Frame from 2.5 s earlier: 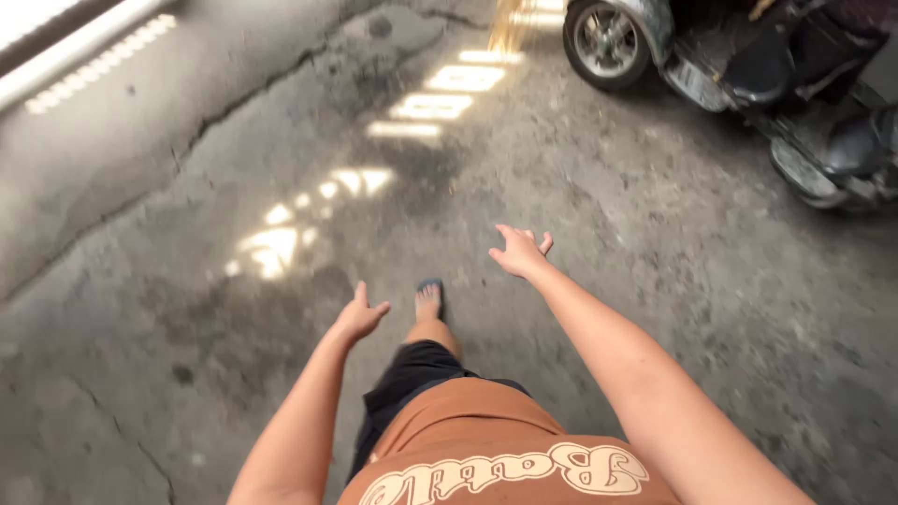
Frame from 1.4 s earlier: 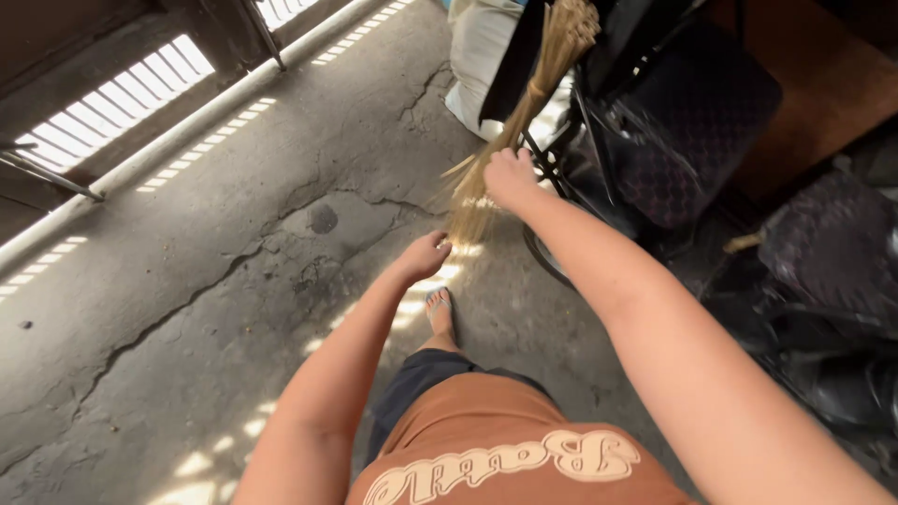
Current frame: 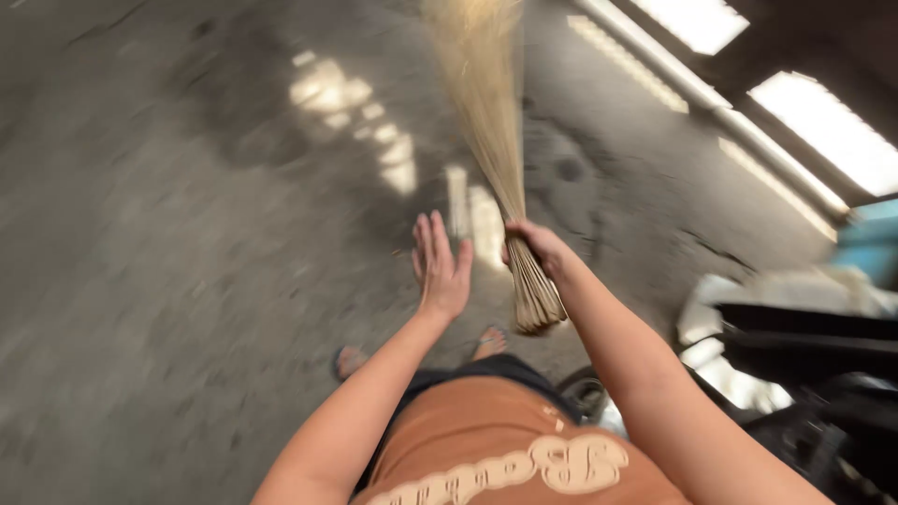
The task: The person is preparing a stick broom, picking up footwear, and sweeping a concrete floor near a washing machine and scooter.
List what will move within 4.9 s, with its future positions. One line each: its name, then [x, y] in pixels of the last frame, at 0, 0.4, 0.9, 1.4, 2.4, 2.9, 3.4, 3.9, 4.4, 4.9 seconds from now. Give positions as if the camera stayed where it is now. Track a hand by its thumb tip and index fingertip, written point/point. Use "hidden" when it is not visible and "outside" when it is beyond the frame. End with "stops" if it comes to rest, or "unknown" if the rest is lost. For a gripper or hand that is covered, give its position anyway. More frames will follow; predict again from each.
straw-colored stick broom: [494, 147] [295, 169] [75, 238] outside outside outside outside outside outside outside
left hand: [470, 241]/[435, 215] [213, 336]/[166, 290] outside outside outside outside outside outside outside outside
right hand: [508, 220]/[505, 238] [271, 212]/[275, 227] [90, 262]/[92, 283] outside outside outside outside outside outside outside

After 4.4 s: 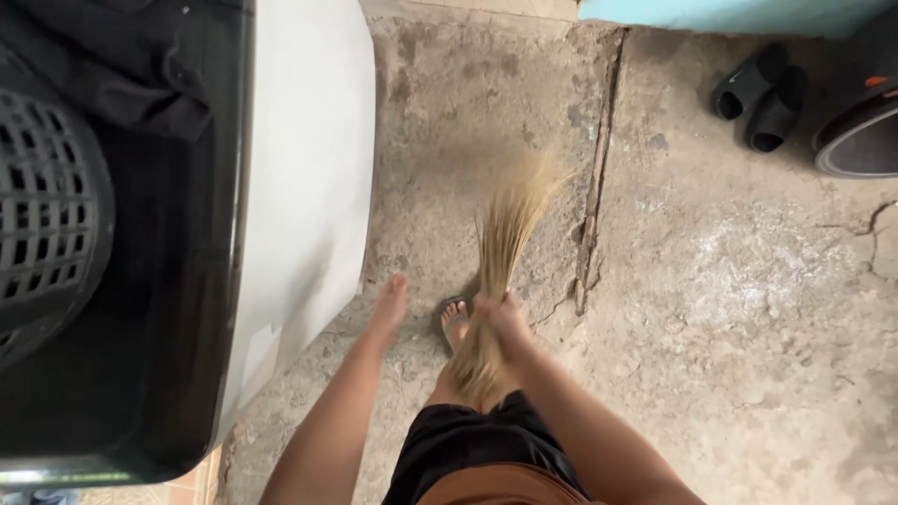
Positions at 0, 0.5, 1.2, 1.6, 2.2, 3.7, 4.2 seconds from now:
straw-colored stick broom: [498, 264] [514, 207] [417, 101] [400, 93] [457, 115] [456, 136] [566, 167]
left hand: [402, 279]/[400, 277] [410, 236]/[409, 237] [378, 159]/[387, 168] [380, 156]/[392, 170] [403, 135]/[400, 146] [421, 133]/[411, 144] [454, 139]/[450, 142]
right hand: [478, 297]/[482, 292] [496, 239]/[499, 236] [422, 144]/[425, 141] [397, 141]/[407, 129] [462, 157]/[461, 158] [448, 182]/[456, 172] [521, 207]/[534, 199]

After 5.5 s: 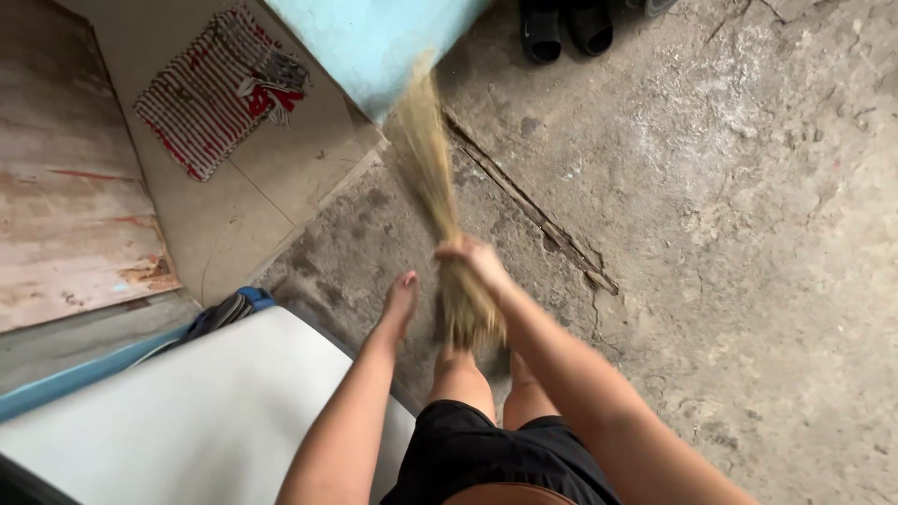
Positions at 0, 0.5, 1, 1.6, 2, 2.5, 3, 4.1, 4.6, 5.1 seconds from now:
straw-colored stick broom: [439, 208] [447, 150] [465, 143] [553, 204] [514, 262] [696, 302] [729, 324] [528, 255] [583, 186] [802, 125]
left hand: [415, 276]/[415, 272] [412, 249]/[414, 247] [417, 238]/[420, 236] [453, 220]/[454, 217] [446, 219]/[435, 217] [500, 283]/[486, 277] [530, 296]/[514, 286] [507, 265]/[490, 258] [501, 198]/[487, 191] [535, 164]/[521, 159]
right hand: [443, 252]/[443, 248] [445, 187]/[442, 190] [459, 190]/[453, 190] [551, 250]/[543, 247] [548, 342]/[544, 320] [688, 372]/[683, 352] [729, 371]/[722, 359] [574, 317]/[564, 296] [596, 258]/[595, 236] [759, 177]/[763, 169]

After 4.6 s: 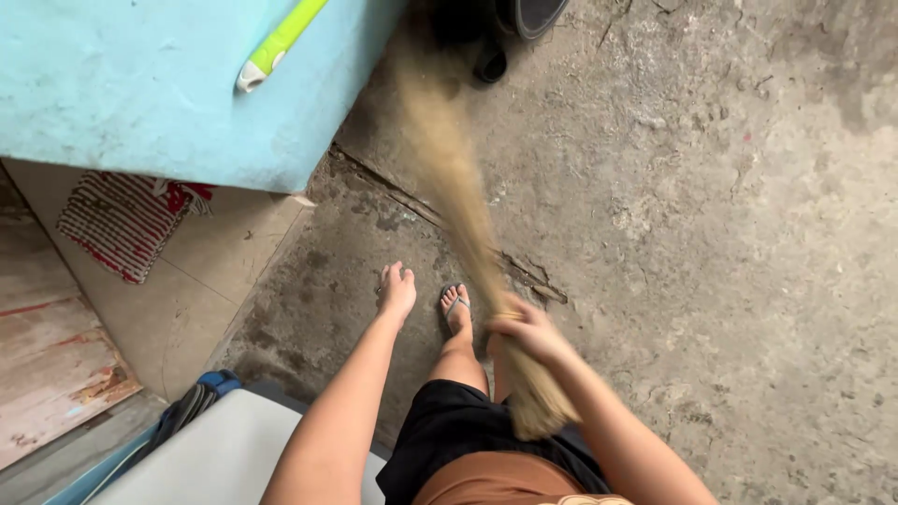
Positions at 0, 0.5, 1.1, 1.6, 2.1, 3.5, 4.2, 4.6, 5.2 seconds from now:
straw-colored stick broom: [474, 252] [662, 166] [571, 87] [538, 70] [542, 79] [465, 130] stops
black slide sandal: [435, 63] [435, 63] [435, 63] [435, 63] [448, 75] [349, 143] [355, 145] [383, 128] [373, 129]
black slide sandal: [484, 56] [484, 56] [484, 56] [484, 56] [476, 43] [378, 157] [384, 160] [370, 159] [356, 161]
left hand: [409, 268]/[398, 260] [438, 225]/[427, 219] [482, 121]/[472, 118] [468, 69]/[455, 55] [484, 62]/[471, 42] [378, 172]/[372, 160] [379, 170]/[376, 159] [380, 157]/[377, 152] [363, 169]/[363, 167]
right hand: [495, 325]/[497, 296] [636, 214]/[640, 202] [516, 128]/[537, 130] [467, 113]/[476, 116] [475, 129]/[486, 132] [408, 186]/[414, 187] [412, 183]/[417, 183] [413, 181]/[417, 187] [380, 126]/[382, 130]

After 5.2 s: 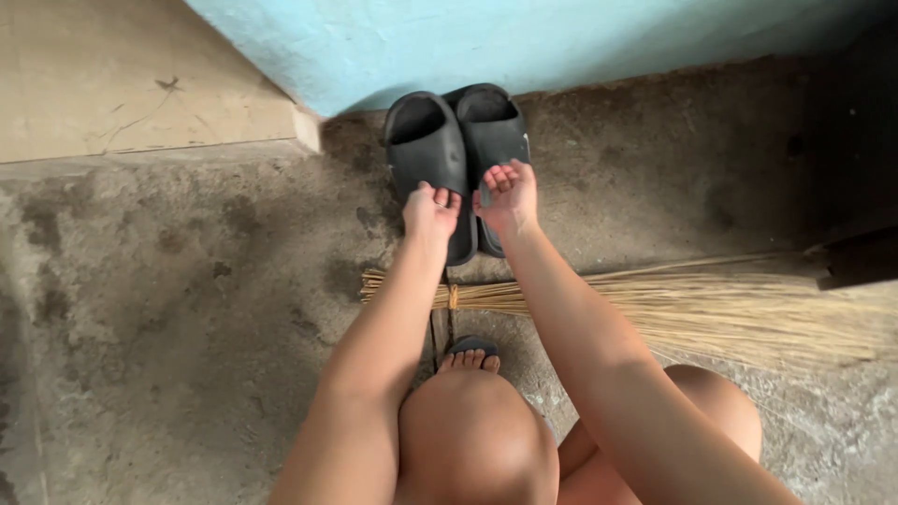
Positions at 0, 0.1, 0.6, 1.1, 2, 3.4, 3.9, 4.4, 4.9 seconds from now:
straw-colored stick broom: [596, 302] [596, 302] [596, 302] [596, 302] [596, 302] outside outside outside outside
black slide sandal: [497, 157] [495, 157] [508, 97] [470, 88] [473, 105] stops
black slide sandal: [429, 168] [431, 164] [363, 103] [375, 97] [389, 126] stops
left hand: [426, 182]/[429, 179] [428, 188]/[431, 186] [375, 153]/[371, 148] [382, 144]/[381, 134] [458, 327]/[457, 291] [551, 410]/[531, 417] [566, 388]/[529, 396] [556, 405]/[560, 404] [577, 490]/[574, 473]
right hand: [509, 163]/[505, 169] [506, 164]/[503, 172] [491, 148]/[492, 146] [469, 139]/[472, 142] [520, 196]/[504, 195] outside outside unknown

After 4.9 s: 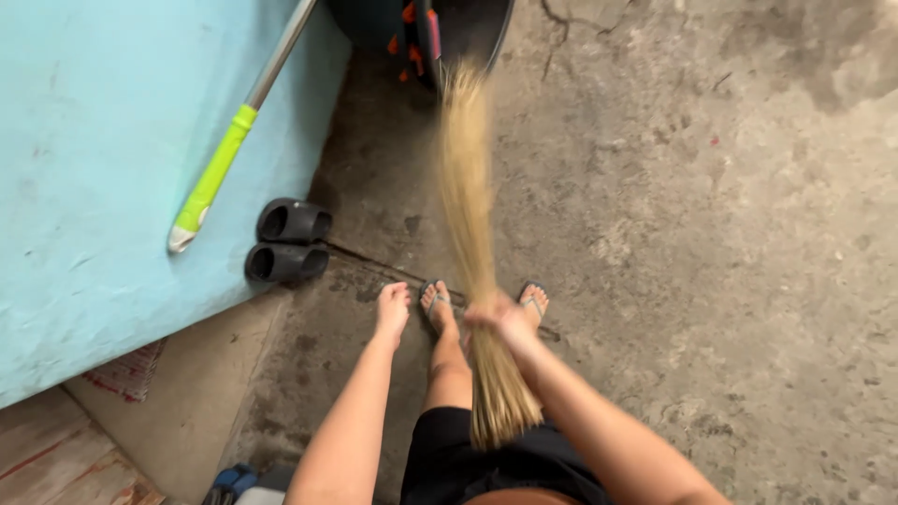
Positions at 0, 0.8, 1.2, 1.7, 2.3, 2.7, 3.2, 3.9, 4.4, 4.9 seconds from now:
straw-colored stick broom: [476, 260] [646, 220] [666, 92] outside outside outside stops
lime green and silver spin mop: [302, 14] [302, 14] [302, 14] [302, 14] [302, 14] [302, 14] [302, 14] [348, 6] [376, 0] outside
left hand: [404, 287]/[410, 283] [498, 263]/[500, 260] [507, 196]/[511, 196] outside outside outside outside outside outside outside
right hand: [469, 315]/[473, 307] [639, 252]/[640, 249] [669, 120]/[656, 134] outside outside outside outside outside outside outside

